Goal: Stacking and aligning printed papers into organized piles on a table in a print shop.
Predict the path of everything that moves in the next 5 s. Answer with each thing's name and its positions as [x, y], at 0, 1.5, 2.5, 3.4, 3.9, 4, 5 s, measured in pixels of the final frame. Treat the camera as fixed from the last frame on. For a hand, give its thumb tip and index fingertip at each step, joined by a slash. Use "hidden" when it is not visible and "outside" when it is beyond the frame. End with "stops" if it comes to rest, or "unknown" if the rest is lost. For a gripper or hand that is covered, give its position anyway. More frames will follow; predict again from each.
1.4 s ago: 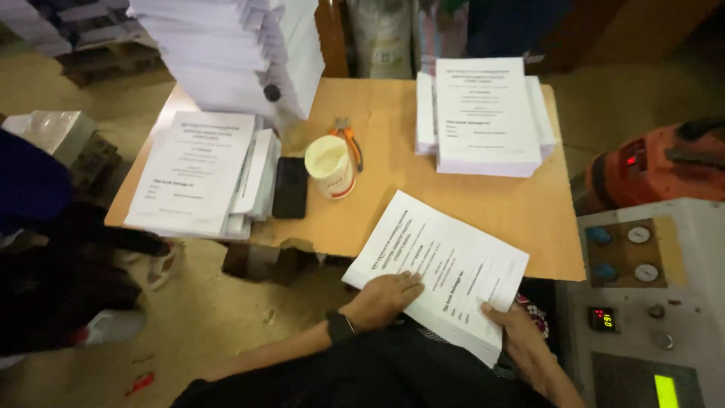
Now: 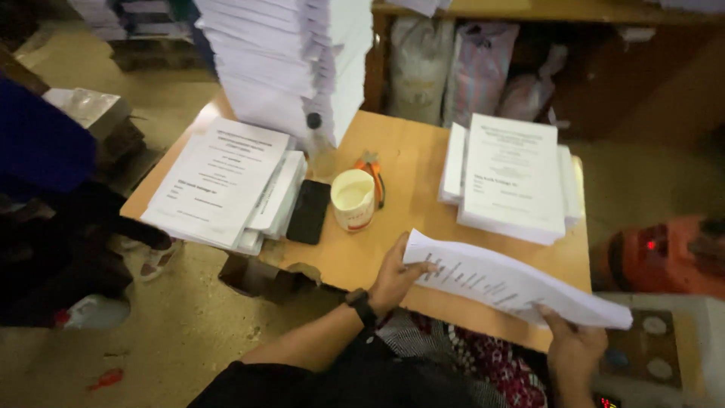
bundle of printed white sheets: [510, 283] [527, 154] [527, 159] [520, 164] stops
bundle of printed white sheets: [221, 179] [221, 179] [221, 179] [226, 166] [181, 175] [193, 191] [442, 312]
left hand: [433, 268]/[425, 248] [477, 152]/[464, 148] [484, 166]/[466, 147] [200, 223]/[224, 195] [141, 170]/[153, 166] [137, 171]/[152, 175] [389, 346]/[397, 309]
right hand: [539, 309]/[554, 301] [502, 158]/[508, 130] [545, 289]/[548, 276] [485, 320]/[494, 287] [451, 312]/[454, 282] [436, 314]/[441, 278] [462, 325]/[458, 325]

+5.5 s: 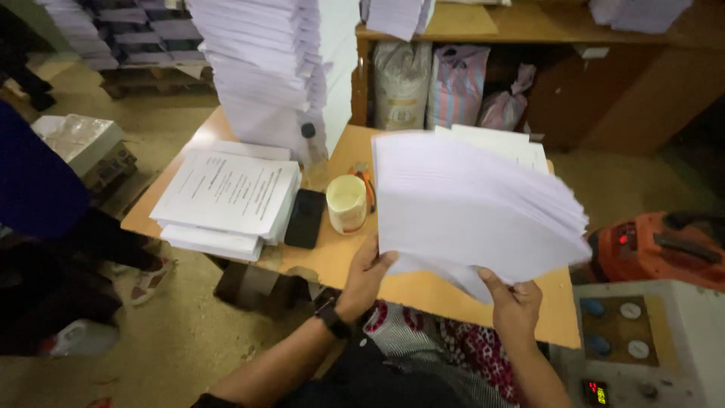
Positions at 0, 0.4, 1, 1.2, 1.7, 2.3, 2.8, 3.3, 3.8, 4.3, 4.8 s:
bundle of printed white sheets: [470, 213] [466, 238] [477, 260] [438, 301] [479, 256] [489, 263] [489, 269] [485, 260] [467, 294] [464, 296] [476, 297]
left hand: [396, 255]/[393, 229] [412, 258]/[420, 243] [406, 271]/[422, 257] [403, 318]/[422, 304] [399, 226]/[403, 210] [426, 246]/[417, 233] [427, 260]/[417, 241] [417, 266]/[414, 245] [416, 302]/[405, 290] [414, 298]/[414, 285] [425, 254]/[432, 253]
right hand: [480, 275]/[498, 296] [476, 272]/[482, 263] [531, 290]/[502, 284] [523, 328]/[478, 326] [530, 301]/[533, 289] [527, 280]/[543, 270] [524, 289]/[536, 278] [523, 288]/[534, 276] [453, 302]/[473, 272] [530, 292]/[549, 268] [538, 330]/[531, 320]

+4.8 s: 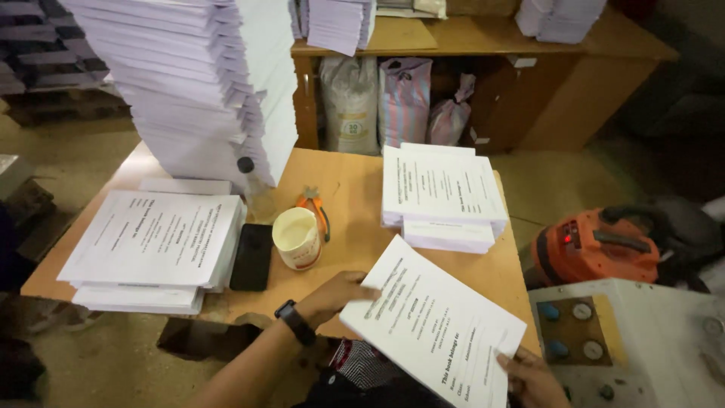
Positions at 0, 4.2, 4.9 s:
bundle of printed white sheets: [436, 326] [439, 180] [439, 180]
bundle of printed white sheets: [153, 238] [387, 341] [377, 324]
left hand: [379, 293]/[386, 288] [316, 370]/[312, 396] [328, 357]/[337, 342]
right hand: [498, 352]/[491, 341] [426, 404]/[437, 391] [396, 372]/[404, 340]

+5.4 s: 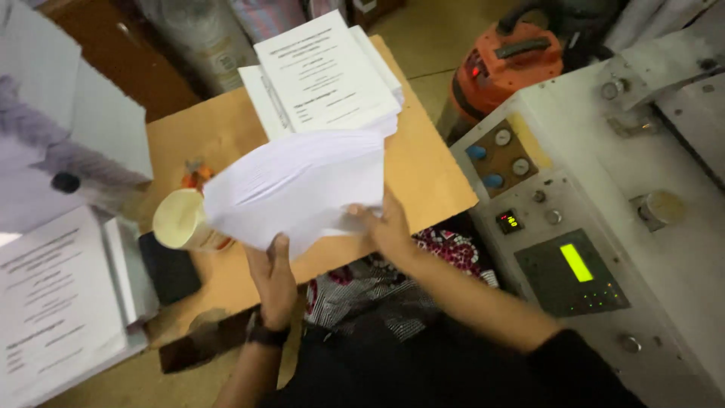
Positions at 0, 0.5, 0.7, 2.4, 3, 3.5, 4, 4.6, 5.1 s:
bundle of printed white sheets: [297, 190] [295, 199] [307, 198] [265, 266] [300, 241] [330, 239] [330, 234] [347, 247] [310, 95]
left hand: [278, 233]/[246, 216] [291, 234]/[287, 229] [292, 234]/[281, 229] [273, 248]/[255, 227] [290, 246]/[273, 229] [302, 254]/[287, 245] [304, 250]/[285, 241] [303, 258]/[296, 239] [267, 113]/[257, 99]
right hand: [343, 212]/[354, 182] [350, 217]/[347, 206] [352, 216]/[353, 202] unknown

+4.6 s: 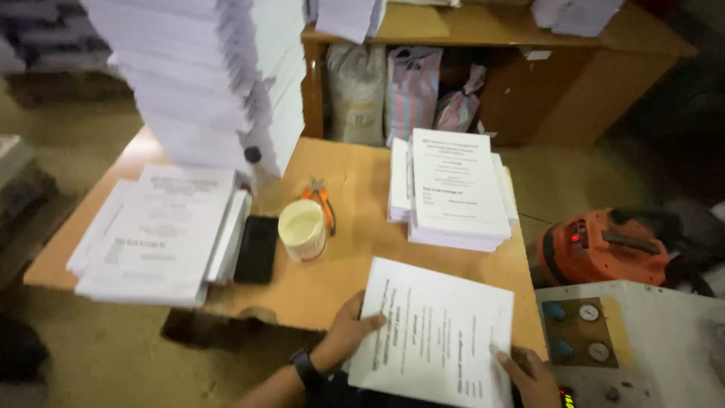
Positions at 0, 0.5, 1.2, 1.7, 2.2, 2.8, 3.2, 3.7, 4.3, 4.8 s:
bundle of printed white sheets: [434, 332] [477, 208] [463, 173] [457, 168] stops
bundle of printed white sheets: [162, 230] [162, 230] [162, 230] [162, 230] [177, 209] [107, 244] [375, 330] [392, 330] [436, 267] [448, 259]
left hand: [384, 315]/[382, 295] [425, 188]/[419, 174] [423, 157]/[401, 156] [325, 235]/[320, 207] [151, 273]/[174, 232] [57, 252]/[69, 237] [315, 309]/[312, 291] [355, 382]/[342, 351] [354, 318]/[356, 299] [394, 290]/[390, 263]
right hand: [501, 352]/[502, 348] [532, 222]/[536, 212] [518, 184]/[527, 179] unknown

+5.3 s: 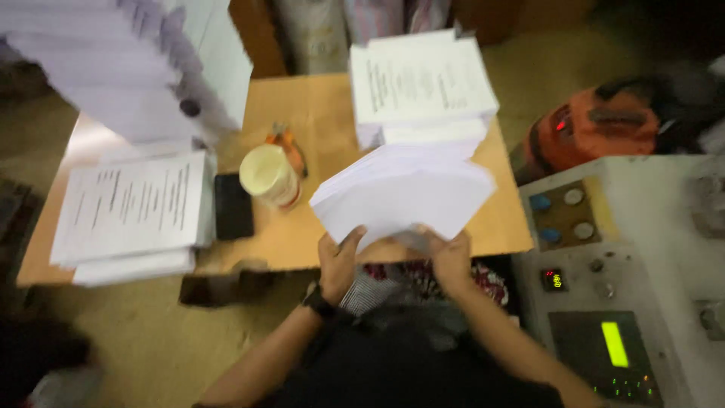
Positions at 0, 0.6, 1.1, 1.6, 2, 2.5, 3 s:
bundle of printed white sheets: [402, 198] [406, 240] [410, 224] [413, 211] [414, 195] stops
left hand: [362, 221]/[358, 220] [377, 267]/[387, 256] [324, 213]/[316, 198] [355, 215]/[333, 196] [354, 209]/[338, 188] [351, 211]/[345, 184] [356, 163]/[355, 159]
right hand: [419, 230]/[431, 214] [479, 231]/[445, 244] [461, 251]/[464, 235] [457, 221]/[468, 205] [455, 210]/[466, 195] [476, 219]/[476, 207] [489, 232]/[490, 216]

